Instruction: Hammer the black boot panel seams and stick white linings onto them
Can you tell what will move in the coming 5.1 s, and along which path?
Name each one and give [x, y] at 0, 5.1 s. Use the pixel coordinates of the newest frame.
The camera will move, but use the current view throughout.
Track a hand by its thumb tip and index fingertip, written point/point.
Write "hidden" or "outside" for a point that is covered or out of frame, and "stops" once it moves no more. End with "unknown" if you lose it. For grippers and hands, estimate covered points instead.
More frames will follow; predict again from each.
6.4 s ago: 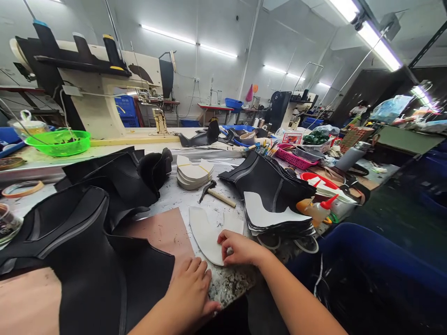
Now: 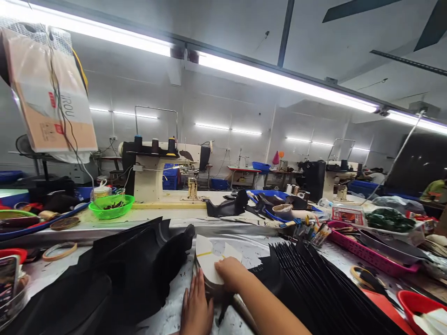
banded bundle of white linings: [215, 262] [231, 261]
right hand: [226, 287]/[219, 271] outside

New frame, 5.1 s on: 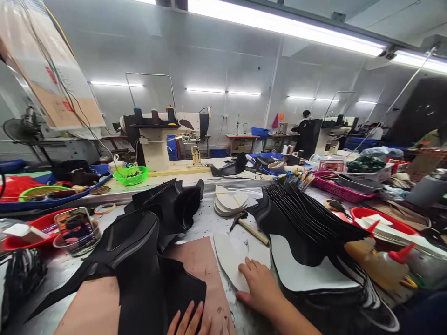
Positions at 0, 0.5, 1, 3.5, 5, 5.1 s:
black boot panel: [150, 279] [150, 279] [150, 279] [150, 279] [159, 272] [158, 272]
white U-shaped lining: [236, 265] [237, 260] [236, 263] outside outside outside
right hand: [238, 293]/[238, 270] [246, 297]/[245, 276] [248, 279]/[244, 277] unknown

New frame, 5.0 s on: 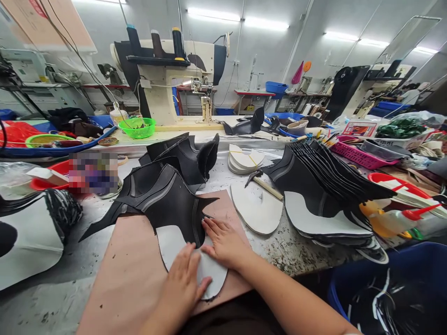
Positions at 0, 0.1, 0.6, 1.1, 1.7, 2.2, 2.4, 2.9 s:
black boot panel: [183, 212] [182, 212] [184, 217] [181, 218] stops
white U-shaped lining: [196, 261] [196, 265] [200, 268] [194, 270] [190, 270] stops
left hand: [207, 274]/[200, 253] [204, 273]/[192, 245] [187, 251]/[175, 226] [184, 325]/[196, 318] [182, 327]/[192, 313] [183, 325]/[192, 312] [181, 329]/[194, 311] [181, 328]/[192, 309]
right hand: [202, 245]/[201, 223] [200, 253]/[203, 226] [219, 313]/[205, 313] [204, 316]/[204, 311] [202, 314]/[204, 307] [201, 313]/[203, 308] [202, 309]/[202, 311] [201, 318]/[204, 314]

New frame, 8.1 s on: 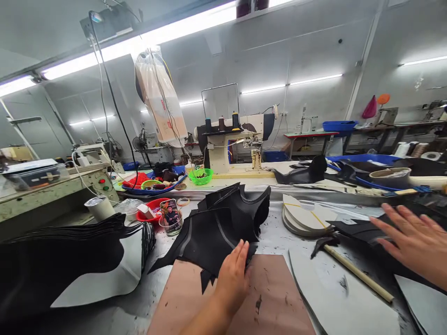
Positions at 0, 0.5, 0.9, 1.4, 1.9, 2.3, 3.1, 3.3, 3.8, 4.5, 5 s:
black boot panel: [210, 242] [223, 285] [227, 295] [229, 273] stops
white U-shaped lining: [346, 312] [346, 312] [346, 312] [346, 312] [325, 289] [323, 287] [328, 291] [328, 292] [330, 291] [369, 255] outside
left hand: [246, 269]/[248, 248] outside/[246, 329] outside/[228, 304] outside outside outside outside outside outside outside/[363, 310] [226, 318]/[226, 297]
right hand: [381, 240]/[364, 222] outside/[249, 309] [266, 319]/[262, 297] outside outside/[335, 316] [335, 334]/[338, 321] outside outside [347, 309]/[342, 311] [404, 285]/[375, 270] outside/[257, 315]

